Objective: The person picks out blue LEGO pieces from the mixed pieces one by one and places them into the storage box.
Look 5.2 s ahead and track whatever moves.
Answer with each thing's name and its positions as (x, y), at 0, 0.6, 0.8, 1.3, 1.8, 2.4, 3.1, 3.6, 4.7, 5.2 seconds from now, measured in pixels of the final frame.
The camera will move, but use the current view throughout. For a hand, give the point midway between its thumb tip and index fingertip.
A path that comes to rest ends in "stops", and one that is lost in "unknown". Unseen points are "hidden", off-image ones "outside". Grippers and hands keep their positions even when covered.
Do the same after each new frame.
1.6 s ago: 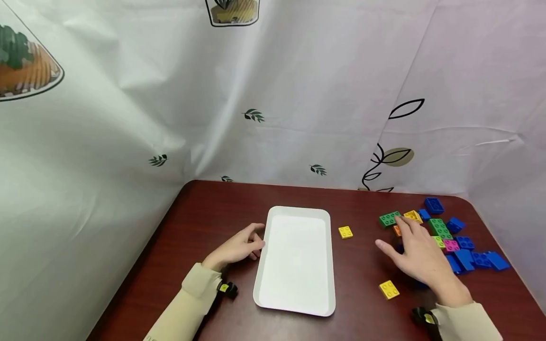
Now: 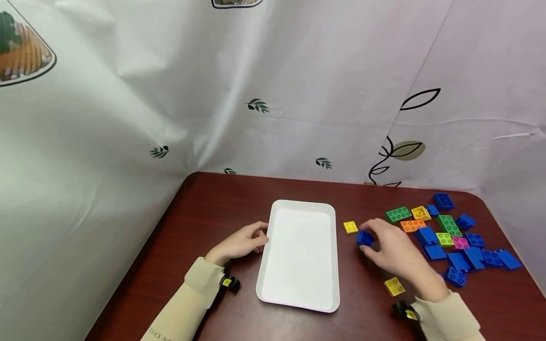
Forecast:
small square blue brick: (365, 239) (319, 242) (316, 249) (309, 260) stops
tall blue brick: (427, 237) (427, 237) (427, 237) (427, 237) (427, 237) hidden hidden (425, 236) (356, 232) (316, 266)
right hand: (360, 243) (314, 247) (310, 253) (301, 262) (314, 247) (374, 217) (413, 227) (426, 236) (347, 234) (306, 271)

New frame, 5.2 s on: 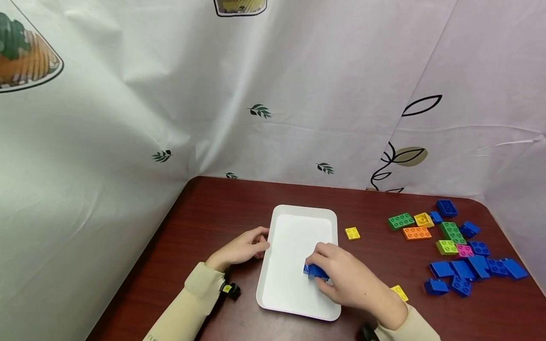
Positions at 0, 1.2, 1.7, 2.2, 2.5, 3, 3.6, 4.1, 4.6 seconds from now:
tall blue brick: (317, 273) (300, 295) stops
right hand: (307, 278) (293, 301) (289, 300) (290, 296) (293, 290) (312, 274) (378, 272) (417, 288) (432, 296)

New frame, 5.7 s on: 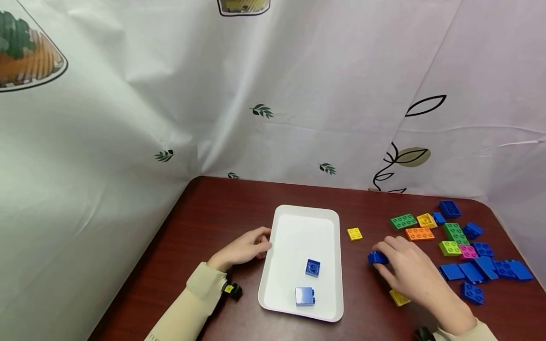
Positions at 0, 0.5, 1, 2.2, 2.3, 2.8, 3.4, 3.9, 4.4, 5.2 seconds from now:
small square blue brick: (378, 258) (346, 250) (329, 250) (324, 243) stops
tall narrow blue brick: (451, 272) (451, 272) (451, 272) (451, 272) (451, 272) (451, 272) (451, 272) (451, 272) (443, 272) (432, 273)
tall narrow blue brick: (472, 273) (472, 273) (472, 273) (472, 273) (472, 273) (472, 273) (470, 274) (468, 274) (463, 280) (460, 275)
right hand: (373, 265) (342, 255) (325, 255) (320, 250) (323, 250) (354, 250) (429, 273) (463, 287) (454, 285) (426, 275)

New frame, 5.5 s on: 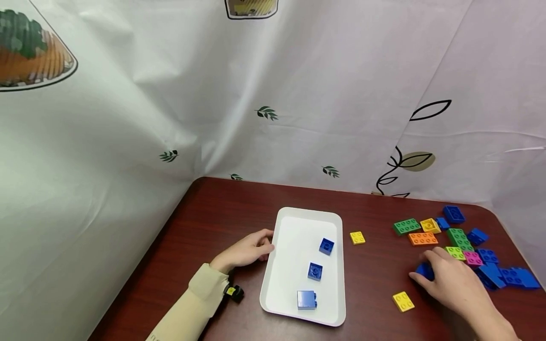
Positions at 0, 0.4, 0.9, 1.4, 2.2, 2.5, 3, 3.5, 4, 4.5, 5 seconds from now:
tall narrow blue brick: (425, 272) (386, 259) (344, 268) (332, 281) (327, 292) stops
right hand: (416, 274) (375, 262) (333, 271) (318, 287) (312, 296) (317, 291) (334, 275) (367, 258) (412, 255) (445, 270) (459, 281)

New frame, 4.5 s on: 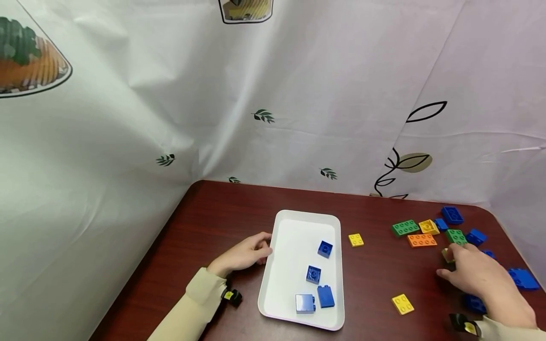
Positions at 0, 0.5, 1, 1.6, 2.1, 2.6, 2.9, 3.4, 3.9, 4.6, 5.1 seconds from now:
tall narrow blue brick: (457, 275) (456, 274) (442, 270) (401, 261) (371, 267) (336, 284) (330, 293) (327, 304) (324, 317) stops
right hand: (444, 272) (458, 282) (439, 276) (395, 265) (361, 270) (326, 290) (317, 300) (310, 302) (323, 290) (394, 247) (464, 249)

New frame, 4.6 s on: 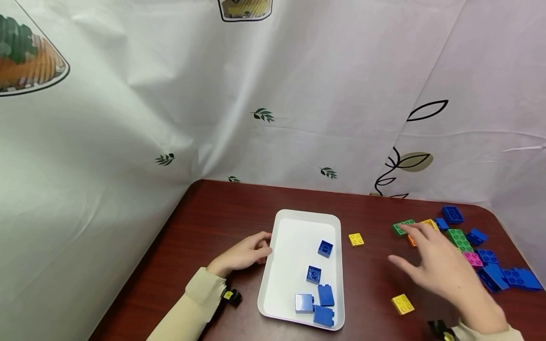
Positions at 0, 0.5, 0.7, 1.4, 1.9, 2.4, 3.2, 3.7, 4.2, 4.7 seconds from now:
tall narrow blue brick: (491, 278) (491, 278) (491, 278) hidden hidden (467, 265) (394, 257) (352, 272) (333, 283) (327, 292)
right hand: (395, 247) (465, 249) (488, 255) unknown

